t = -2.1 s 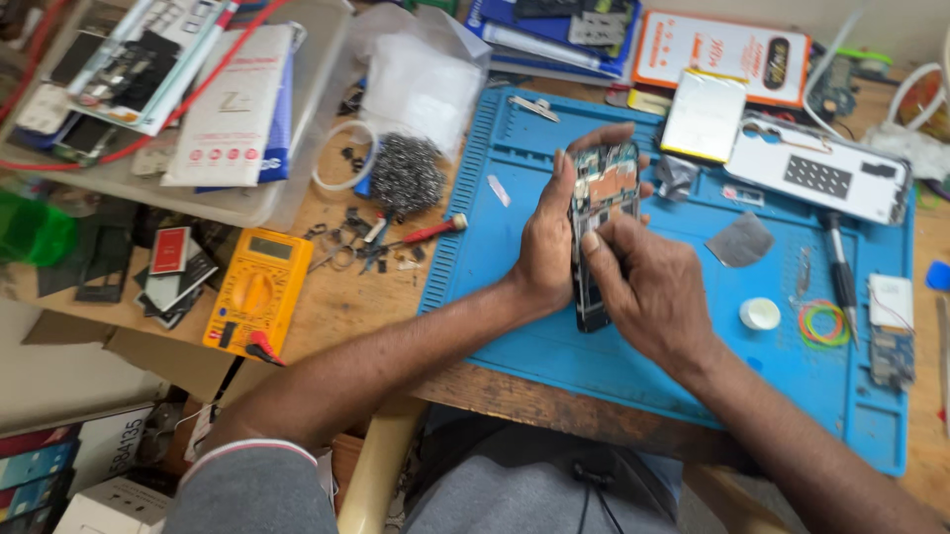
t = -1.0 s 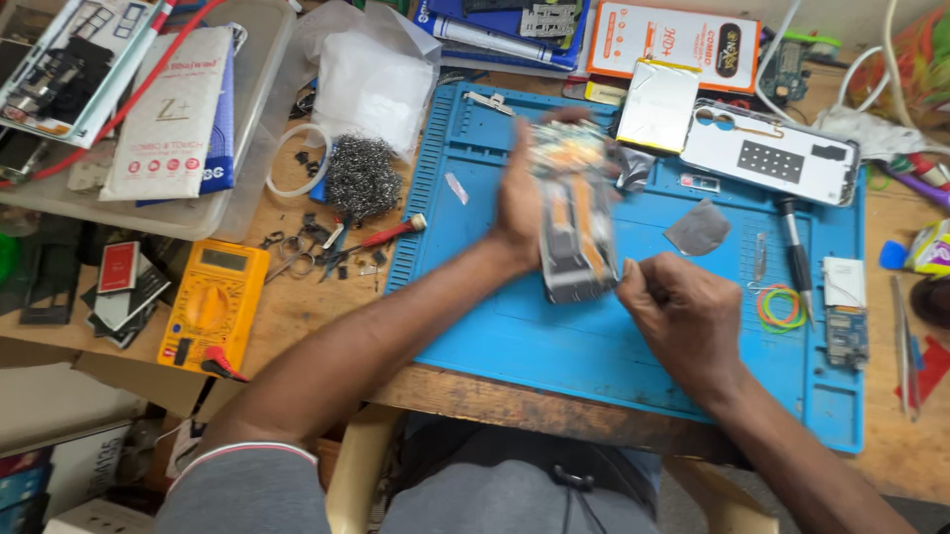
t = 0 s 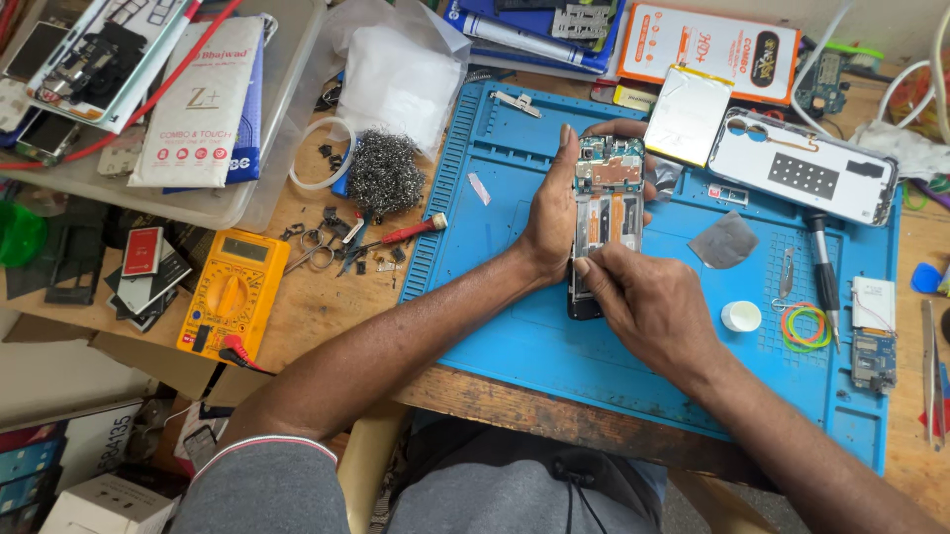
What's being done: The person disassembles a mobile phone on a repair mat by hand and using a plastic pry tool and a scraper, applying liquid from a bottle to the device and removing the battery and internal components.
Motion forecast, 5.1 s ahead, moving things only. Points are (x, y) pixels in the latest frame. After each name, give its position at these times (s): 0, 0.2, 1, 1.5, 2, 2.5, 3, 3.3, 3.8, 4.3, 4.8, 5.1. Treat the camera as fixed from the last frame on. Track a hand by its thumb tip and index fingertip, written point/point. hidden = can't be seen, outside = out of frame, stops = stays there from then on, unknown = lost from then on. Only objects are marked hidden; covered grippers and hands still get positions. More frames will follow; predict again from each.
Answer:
opened smartphone with exposed circuit board: (607, 223) (609, 220) (602, 217) (612, 219) (613, 231) (617, 231) (613, 237) (606, 240) (608, 241) (614, 246) stops
clear plastic film: hidden hidden hidden (609, 225) (609, 233) (610, 242) (603, 244) (600, 244) (602, 247) (615, 249) stops
left hand: (564, 128)/(639, 129) (565, 128)/(642, 129) (560, 127)/(635, 127) (578, 130)/(643, 132) (593, 134)/(649, 147) (576, 137)/(638, 134) (579, 141)/(642, 148) (576, 141)/(644, 151) (581, 142)/(648, 154) (595, 146)/(663, 163) stops
right hand: (582, 261)/(603, 274) (586, 228)/(614, 244) (595, 226)/(619, 250) (604, 238)/(623, 251) (624, 256)/(605, 238) (583, 287)/(599, 288) (587, 291)/(599, 291) (615, 273)/(614, 250) (608, 255)/(615, 223) (606, 253)/(619, 223) (610, 258)/(625, 232) (611, 260)/(628, 234)

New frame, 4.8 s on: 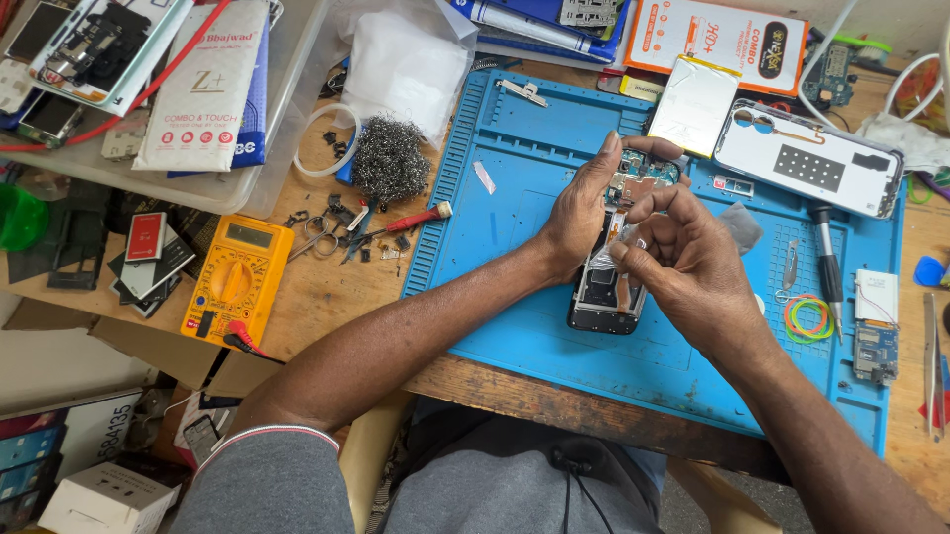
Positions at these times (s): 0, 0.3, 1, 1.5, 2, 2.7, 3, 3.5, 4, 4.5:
clear plastic film: (623, 242) (622, 245) (618, 256) (624, 257) (626, 251) (632, 262) (632, 262) (633, 267) stops
left hand: (604, 136)/(673, 156) (605, 137)/(670, 156) (581, 123)/(646, 139) (577, 129)/(646, 136) (577, 134)/(644, 133) (589, 137)/(652, 152) (593, 140)/(657, 158) (598, 142)/(661, 162) stops
right hand: (615, 248)/(632, 222) (616, 250)/(634, 224) (639, 261)/(653, 225) (648, 259)/(646, 235) (601, 296)/(627, 313) (606, 301)/(620, 312) (608, 305)/(617, 315) (611, 308)/(616, 316) stops

